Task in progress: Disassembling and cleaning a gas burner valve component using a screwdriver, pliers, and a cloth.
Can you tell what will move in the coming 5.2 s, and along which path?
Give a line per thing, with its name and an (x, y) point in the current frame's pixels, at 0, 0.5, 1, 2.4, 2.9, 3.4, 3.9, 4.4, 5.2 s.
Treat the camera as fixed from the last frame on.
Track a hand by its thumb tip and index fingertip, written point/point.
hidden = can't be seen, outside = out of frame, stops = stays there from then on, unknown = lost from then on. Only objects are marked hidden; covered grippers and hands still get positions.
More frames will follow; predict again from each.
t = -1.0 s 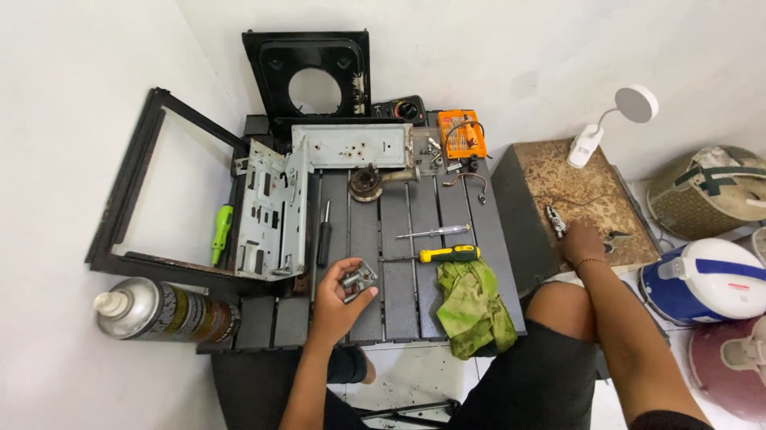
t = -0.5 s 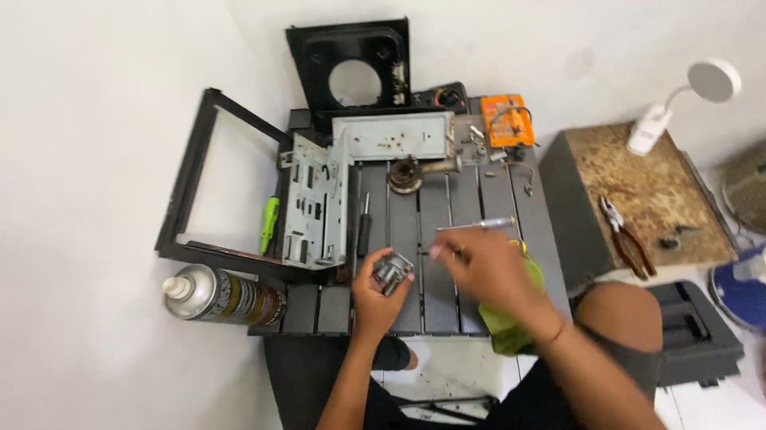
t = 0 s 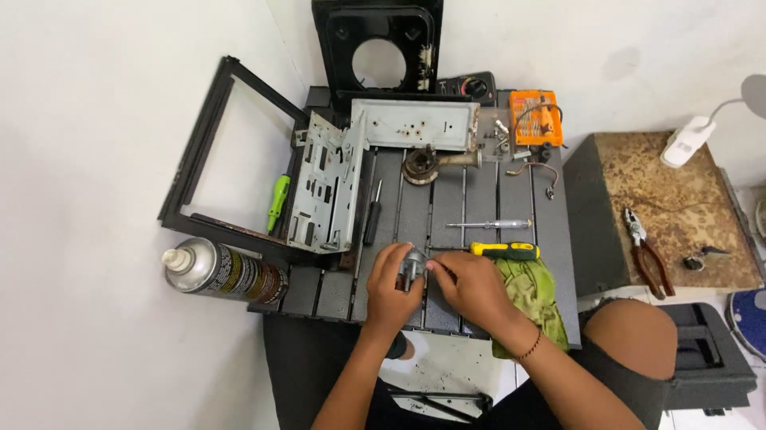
right hand: (432, 265)/(430, 271) (437, 264)/(431, 265) (441, 264)/(438, 271) (441, 268)/(439, 280) (439, 275)/(436, 275) (440, 272)/(438, 273) (443, 270)/(439, 275) (442, 266)/(440, 282) (448, 268)/(441, 263)

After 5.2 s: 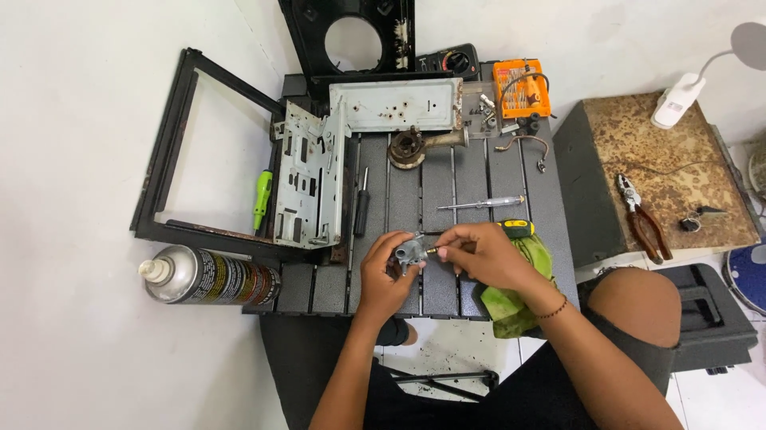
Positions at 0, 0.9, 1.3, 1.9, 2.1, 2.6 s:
grey metal gas valve body: (409, 253) (399, 256) (400, 257) (393, 257) (401, 255) (396, 247)
left hand: (422, 263)/(411, 238) (415, 265)/(391, 247) (417, 262)/(392, 246) (415, 260)/(398, 239) (424, 259)/(403, 232) (416, 250)/(385, 223)

